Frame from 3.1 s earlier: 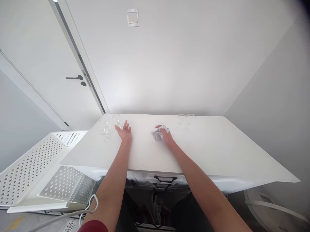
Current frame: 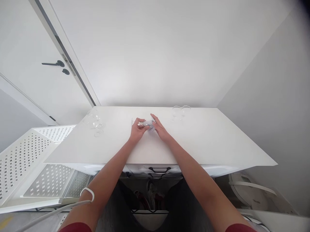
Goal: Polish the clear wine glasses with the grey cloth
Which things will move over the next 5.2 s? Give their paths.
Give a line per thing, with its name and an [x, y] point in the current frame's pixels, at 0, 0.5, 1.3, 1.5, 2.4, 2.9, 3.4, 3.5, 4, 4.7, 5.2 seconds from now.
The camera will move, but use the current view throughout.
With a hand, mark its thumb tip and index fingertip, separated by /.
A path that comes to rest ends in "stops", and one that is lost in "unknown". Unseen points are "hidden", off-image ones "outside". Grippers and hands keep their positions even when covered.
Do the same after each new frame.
grey cloth: [150, 125] [152, 126] [154, 125] [151, 123] [158, 121] [162, 119] [161, 114] [157, 116] [158, 123] [161, 114] [159, 118]
clear wine glass: [145, 124] [146, 125] [148, 124] [147, 124] [154, 121] [156, 122] [153, 119] [151, 120] [155, 127] [153, 120] [154, 122]
left hand: [150, 126]/[144, 122] [149, 125]/[145, 122] [149, 125]/[145, 121] [150, 126]/[146, 122] [151, 127]/[151, 125] [148, 126]/[151, 128] [146, 123]/[147, 124] [146, 124]/[147, 125] [151, 132]/[152, 133] [148, 124]/[149, 125] [147, 126]/[149, 127]
right hand: [155, 120]/[152, 115] [156, 120]/[151, 116] [159, 117]/[154, 119] [155, 120]/[152, 117] [157, 119]/[159, 117] [164, 116]/[165, 113] [158, 122]/[157, 117] [156, 125]/[152, 118] [155, 123]/[155, 125] [151, 121]/[153, 113] [165, 115]/[161, 110]

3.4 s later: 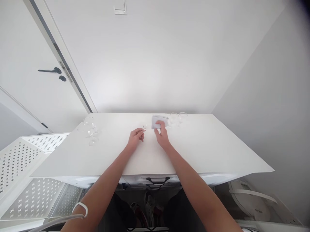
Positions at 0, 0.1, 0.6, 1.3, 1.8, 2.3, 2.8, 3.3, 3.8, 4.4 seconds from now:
grey cloth: [159, 122] [155, 123] [156, 131] [158, 121] [157, 125] [151, 127] [150, 125] [154, 132] [147, 126] [144, 132]
clear wine glass: [150, 126] [149, 127] [153, 135] [151, 128] [152, 129] [147, 125] [151, 129] [153, 135] [148, 126] [142, 127]
left hand: [143, 131]/[144, 132] [143, 132]/[144, 132] [148, 140]/[150, 141] [145, 132]/[147, 133] [145, 134]/[147, 135] [142, 130]/[143, 130] [148, 135]/[147, 140] [149, 137]/[151, 139] [149, 135]/[148, 135] [147, 135]/[143, 134]
right hand: [155, 129]/[155, 124] [154, 132]/[150, 126] [152, 130]/[153, 133] [149, 129]/[151, 120] [163, 123]/[158, 117] [156, 129]/[156, 119] [151, 129]/[155, 117] [157, 126]/[158, 130] [154, 126]/[148, 128] [147, 131]/[146, 131]

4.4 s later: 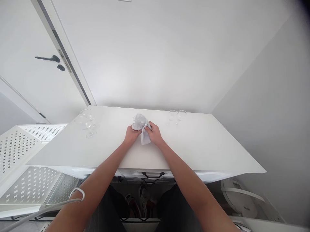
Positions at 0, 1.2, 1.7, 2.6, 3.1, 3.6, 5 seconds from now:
grey cloth: [142, 128] [146, 137] [143, 134] [147, 135] [141, 136] [143, 132] [151, 130]
left hand: [145, 130]/[141, 129] [140, 126]/[142, 122] [139, 124]/[140, 121] [137, 123]/[141, 121] stops
right hand: [145, 126]/[144, 126] [144, 128]/[144, 133] [141, 131]/[144, 133] [141, 130]/[142, 134] [141, 129]/[143, 132] [146, 124]/[147, 130] [151, 124]/[151, 128]

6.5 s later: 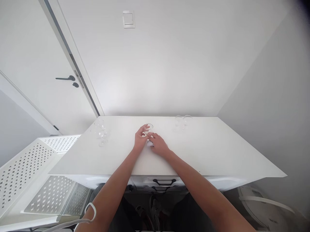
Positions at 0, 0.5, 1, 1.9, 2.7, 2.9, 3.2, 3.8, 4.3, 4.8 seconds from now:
grey cloth: [151, 142] [167, 141] [183, 139] [183, 140] [157, 129] [148, 127] [151, 134] [152, 139] [152, 140] [153, 132]
clear wine glass: [149, 130] [173, 130] [186, 128] [188, 124] stops
clear wine glass: [100, 135] [100, 135] [100, 135] [99, 133] [135, 126] [137, 126] [138, 130] [135, 129] [138, 132] [135, 129]
left hand: [152, 133]/[148, 125] [147, 130]/[147, 129] [147, 132]/[141, 140] [93, 138]/[100, 137] [129, 126]/[133, 125] [133, 126]/[137, 125] [144, 132]/[138, 126] [142, 130]/[135, 126] [146, 133]/[141, 130] [139, 132]/[134, 126]
right hand: [153, 146]/[146, 140] [169, 144]/[166, 139] [185, 142]/[183, 138] [183, 143]/[185, 142] [163, 126]/[160, 129] [154, 128]/[154, 127] [153, 128]/[152, 129] [153, 130]/[150, 128] [152, 130]/[154, 131] [159, 125]/[161, 129]

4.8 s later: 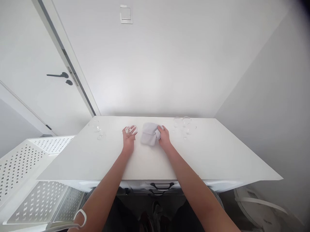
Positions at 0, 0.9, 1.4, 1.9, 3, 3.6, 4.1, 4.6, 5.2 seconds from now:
grey cloth: [150, 134] [144, 135] [144, 137] [143, 136] [143, 137] [143, 138] [152, 133] [143, 138] [145, 139]
clear wine glass: [132, 131] [140, 133] [139, 135] [138, 135] [138, 135] [138, 135] [133, 134] [138, 134] [139, 136]
left hand: [136, 134]/[130, 128] [142, 133]/[142, 129] [143, 134]/[141, 130] [142, 135]/[140, 131] [140, 133]/[137, 132] [140, 133]/[138, 131] [132, 130]/[131, 130] [139, 133]/[137, 131] [139, 133]/[137, 133]
right hand: [157, 127]/[159, 130] [145, 140]/[145, 128] [146, 142]/[144, 129] [146, 143]/[147, 125] [145, 144]/[145, 126] [143, 141]/[144, 126] [154, 129]/[156, 128] [143, 140]/[145, 132] [147, 143]/[144, 129]

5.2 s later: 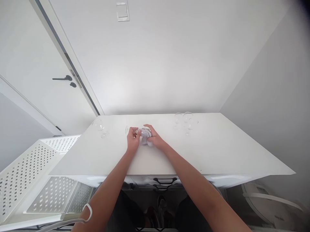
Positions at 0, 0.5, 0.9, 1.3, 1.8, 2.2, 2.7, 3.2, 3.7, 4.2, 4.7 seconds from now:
grey cloth: [146, 135] [147, 134] [146, 136] [146, 136] [157, 126] [155, 127] [149, 131] [152, 135] [152, 128] [153, 129] [149, 126]
clear wine glass: [140, 133] [141, 132] [141, 133] [140, 132] [153, 126] [152, 127] [146, 126] [148, 128] [148, 128] [149, 130] [146, 129]
left hand: [140, 130]/[138, 130] [140, 129]/[138, 130] [140, 130]/[138, 130] [141, 130]/[138, 130] [140, 130]/[141, 127] [146, 133]/[146, 137] [143, 131]/[143, 137] [148, 135]/[145, 142] [147, 139]/[145, 142] [149, 140]/[147, 143] [148, 137]/[147, 139]
right hand: [148, 139]/[145, 126] [149, 138]/[146, 126] [149, 140]/[144, 127] [147, 138]/[145, 125] [158, 124]/[158, 123] [157, 123]/[158, 122] [156, 124]/[153, 125] [153, 126]/[151, 125] [154, 123]/[153, 122] [158, 122]/[156, 123] [156, 123]/[147, 127]

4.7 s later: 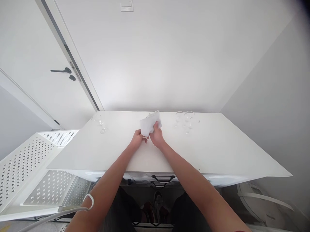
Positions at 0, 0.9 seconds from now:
grey cloth: [149, 124] [142, 137]
left hand: [148, 134]/[147, 136] [140, 125]/[143, 123]
right hand: [157, 121]/[147, 124] [140, 134]/[139, 134]

